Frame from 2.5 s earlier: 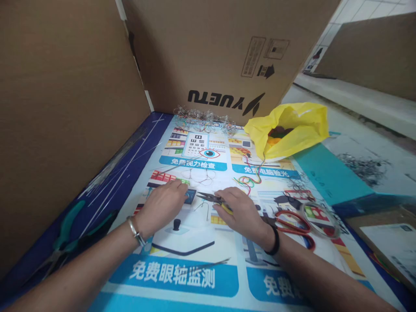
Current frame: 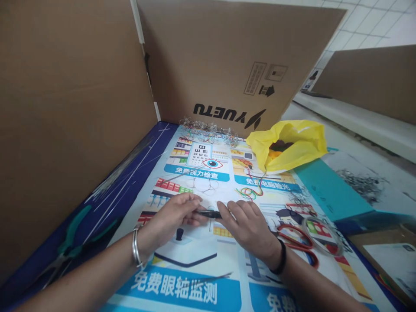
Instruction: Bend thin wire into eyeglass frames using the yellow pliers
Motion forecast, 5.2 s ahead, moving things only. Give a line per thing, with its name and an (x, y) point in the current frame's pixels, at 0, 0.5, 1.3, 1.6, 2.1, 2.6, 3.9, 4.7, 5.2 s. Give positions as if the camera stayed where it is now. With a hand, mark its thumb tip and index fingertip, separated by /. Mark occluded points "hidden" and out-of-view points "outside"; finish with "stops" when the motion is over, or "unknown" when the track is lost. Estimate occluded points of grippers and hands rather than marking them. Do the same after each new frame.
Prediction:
yellow-handled pliers: (218, 215) (216, 219) (216, 218) (216, 219) (216, 220) (221, 222) (221, 214) (211, 226) (210, 225)
left hand: (203, 199)/(201, 201) (198, 197)/(195, 205) (199, 199)/(196, 209) (199, 200)/(197, 210) (200, 200)/(197, 211) (200, 200)/(199, 213) (197, 197)/(192, 205) (200, 202)/(195, 211) (200, 204)/(195, 213)
right hand: (224, 217)/(217, 205) (217, 223)/(214, 209) (224, 218)/(215, 210) (224, 218)/(216, 209) (216, 223)/(217, 214) (217, 224)/(218, 221) (218, 220)/(219, 206) (221, 224)/(210, 215) (221, 224)/(211, 215)

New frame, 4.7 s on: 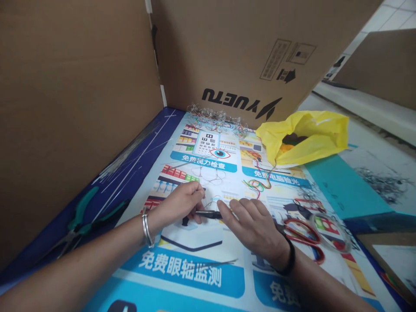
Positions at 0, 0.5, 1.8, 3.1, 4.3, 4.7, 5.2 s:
yellow-handled pliers: (218, 215) (218, 215) (225, 223) (248, 203) (208, 231) stops
thin silver wire piece: (205, 199) (206, 199) (215, 206) (226, 199) hidden hidden hidden
left hand: (209, 191)/(202, 200) (208, 193)/(203, 202) (208, 202)/(207, 207) (216, 196)/(212, 201) (181, 181)/(185, 185) (193, 190)/(195, 194) (188, 189)/(188, 191)
right hand: (229, 214)/(218, 204) (229, 214)/(218, 205) (219, 228)/(224, 225) (252, 207)/(254, 206) (207, 240)/(209, 228) stops

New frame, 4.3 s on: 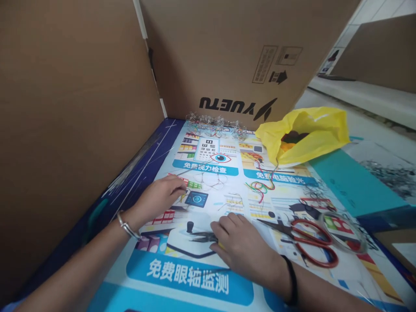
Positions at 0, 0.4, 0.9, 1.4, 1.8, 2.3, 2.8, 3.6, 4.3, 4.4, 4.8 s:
yellow-handled pliers: (213, 237) (212, 238) (213, 237) (212, 237) (212, 237) (221, 224) (226, 215) (224, 218) (229, 225) (230, 225) (227, 221)
thin silver wire piece: hidden hidden hidden (187, 182) (187, 182) (194, 196) (205, 207) (204, 211) (207, 215) (207, 216) (205, 211)
left hand: (183, 189)/(188, 192) (196, 197)/(198, 200) (191, 195)/(191, 198) (185, 185)/(189, 186) (187, 182)/(188, 184) (195, 187)/(190, 190) (201, 193)/(196, 198) (203, 195)/(197, 201) (207, 206)/(205, 210) (208, 206)/(205, 210) (207, 201)/(200, 205)
right hand: (213, 247)/(214, 234) (213, 247)/(213, 232) (213, 248)/(213, 232) (213, 248)/(213, 232) (213, 248)/(213, 232) (221, 228)/(219, 214) (229, 218)/(224, 204) (227, 221)/(223, 208) (227, 230)/(232, 230) (227, 230)/(232, 232) (226, 228)/(224, 215)

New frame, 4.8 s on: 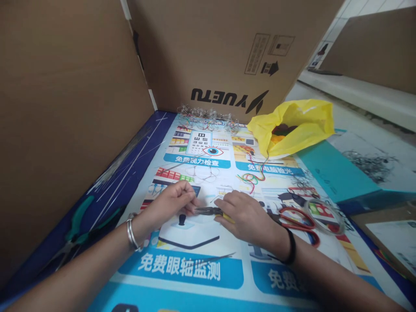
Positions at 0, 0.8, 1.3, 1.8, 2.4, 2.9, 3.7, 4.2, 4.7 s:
yellow-handled pliers: (218, 212) (218, 210) (214, 207) (208, 213) (209, 213) (212, 218) (238, 184) (236, 186) (232, 188)
thin silver wire piece: (197, 204) (197, 203) (190, 199) (193, 201) (194, 201) (202, 202) (208, 197) (221, 199) hidden
left hand: (199, 193)/(192, 197) (197, 191)/(191, 197) (190, 191)/(187, 198) (195, 195)/(193, 202) (196, 192)/(193, 200) (198, 201)/(198, 203) (196, 197)/(197, 202) (217, 194)/(212, 197) (172, 177)/(170, 180)
right hand: (217, 219)/(216, 206) (218, 215)/(217, 205) (215, 211)/(213, 197) (216, 214)/(207, 203) (211, 218)/(209, 204) (210, 224)/(216, 218) (234, 188)/(229, 182) (233, 190)/(228, 184) (229, 192)/(223, 187)

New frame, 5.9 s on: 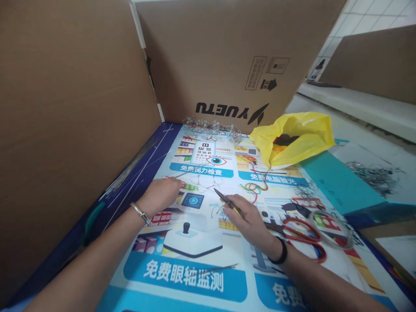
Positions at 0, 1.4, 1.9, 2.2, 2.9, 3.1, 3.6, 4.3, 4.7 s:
yellow-handled pliers: (229, 203) (227, 208) (224, 209) (230, 204) (225, 211) (225, 211) (225, 212) (229, 208) (222, 213)
thin silver wire piece: (183, 185) (217, 208) (215, 208) (203, 192) (204, 203) stops
left hand: (177, 187)/(178, 190) (217, 204)/(215, 211) (215, 201)/(214, 209) (201, 186)/(199, 194) (204, 188)/(202, 197) (205, 190)/(202, 199) (207, 189)/(205, 199) (205, 190)/(202, 198) (208, 194)/(203, 203)
right hand: (225, 208)/(222, 204) (222, 215)/(224, 220) (218, 215)/(220, 219) (229, 210)/(227, 199) (232, 209)/(225, 201) (232, 210)/(225, 201) (226, 214)/(226, 208) (227, 212)/(227, 205) (230, 212)/(222, 203)

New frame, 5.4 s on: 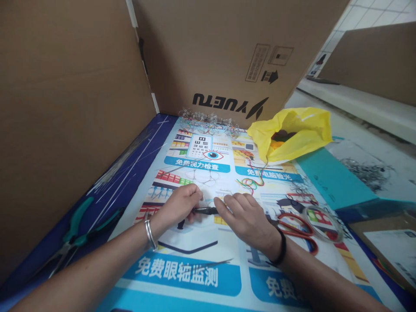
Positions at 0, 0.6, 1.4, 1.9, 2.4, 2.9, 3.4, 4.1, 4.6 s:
yellow-handled pliers: (214, 211) (214, 211) (216, 215) (216, 216) (215, 217) (217, 213) (227, 203) (222, 205) (228, 198)
thin silver wire piece: hidden hidden hidden hidden (162, 175) (179, 178) (217, 214) (213, 208) (204, 193)
left hand: (205, 193)/(200, 202) (202, 191)/(198, 200) (202, 196)/(198, 202) (178, 191)/(176, 195) (153, 184)/(151, 191) (174, 182)/(173, 185) (219, 216)/(214, 217) (213, 205)/(214, 214) (197, 181)/(194, 189)
right hand: (224, 209)/(216, 201) (222, 211)/(216, 202) (216, 220)/(215, 211) (216, 221)/(215, 212) (215, 221)/(214, 210) (217, 217)/(214, 209) (221, 208)/(220, 214) (215, 211)/(221, 221) (228, 202)/(227, 192)

